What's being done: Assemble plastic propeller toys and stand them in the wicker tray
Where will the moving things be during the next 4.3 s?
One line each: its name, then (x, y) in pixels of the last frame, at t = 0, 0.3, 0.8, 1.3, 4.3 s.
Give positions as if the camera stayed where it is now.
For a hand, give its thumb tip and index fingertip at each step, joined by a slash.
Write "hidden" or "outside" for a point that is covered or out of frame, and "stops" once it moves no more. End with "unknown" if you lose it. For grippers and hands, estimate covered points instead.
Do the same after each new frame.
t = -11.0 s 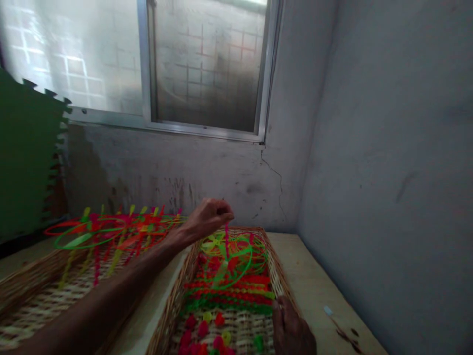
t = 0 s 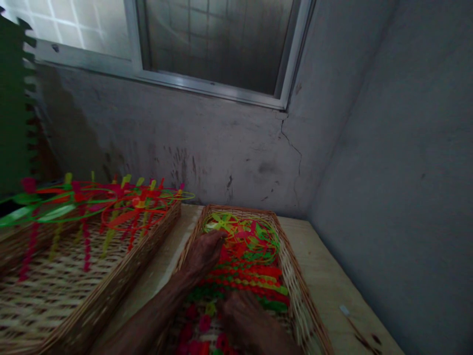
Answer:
left hand: (222, 239)/(228, 238) (240, 249)/(234, 263) (238, 244)/(239, 251) (216, 234)/(218, 230) (271, 347)/(275, 348)
right hand: (231, 325)/(221, 315) (243, 265)/(239, 263) (243, 261)/(245, 256) (247, 277)/(237, 274) (297, 312)/(291, 327)

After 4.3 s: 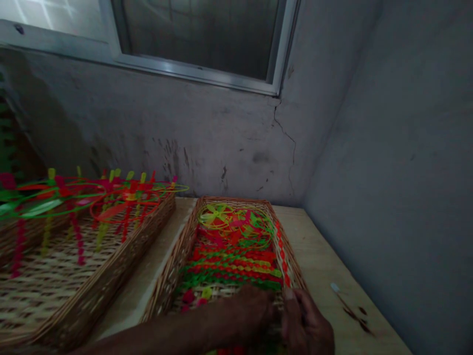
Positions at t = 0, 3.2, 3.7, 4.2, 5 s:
orange twisted plastic stick: (283, 260) (231, 327) (258, 279) (281, 263) (283, 265)
left hand: (264, 323)/(268, 324) (240, 289)/(228, 309) (229, 252)/(233, 256) unknown

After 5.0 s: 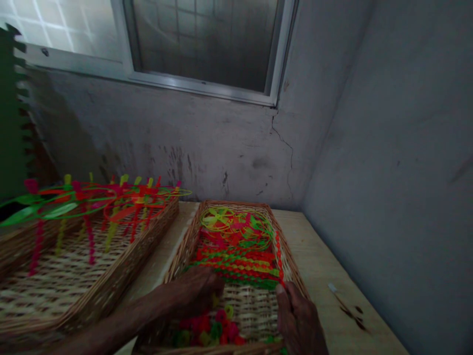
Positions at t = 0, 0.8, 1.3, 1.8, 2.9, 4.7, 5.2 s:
orange twisted plastic stick: (280, 261) (253, 264) (286, 259) (281, 262) (291, 259) hidden hidden
pink ring propeller: hidden hidden hidden hidden (241, 221) (231, 263) (229, 261)
left hand: (206, 297)/(216, 299) (227, 299)/(228, 295) (214, 301)/(223, 306) (219, 314)/(217, 320) (231, 221)/(233, 224) (212, 268)/(213, 276) (205, 287)/(208, 290)
right hand: (276, 286)/(274, 300) (252, 285)/(253, 310) (280, 285)/(277, 304) (284, 284)/(277, 304) (290, 278)/(281, 296) unknown

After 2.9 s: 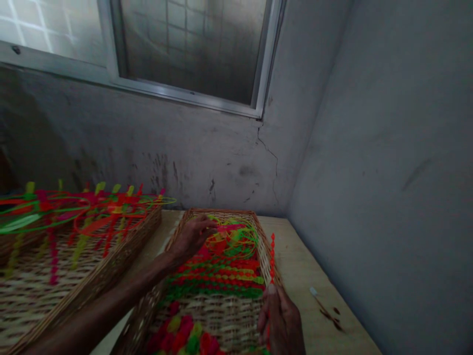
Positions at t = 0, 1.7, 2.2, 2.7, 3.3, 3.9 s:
orange twisted plastic stick: (273, 266) hidden hidden (227, 258) (218, 293) (222, 283)
pink ring propeller: (226, 230) (212, 273) (208, 270) (205, 233) (223, 255) (220, 270)
small green plastic collar: hidden hidden hidden hidden (214, 320) (223, 310)
left hand: (216, 230)/(217, 234) (192, 279)/(193, 287) (183, 298)/(186, 300) (205, 226)/(211, 226) (228, 236)/(228, 242) (225, 237)/(224, 244)

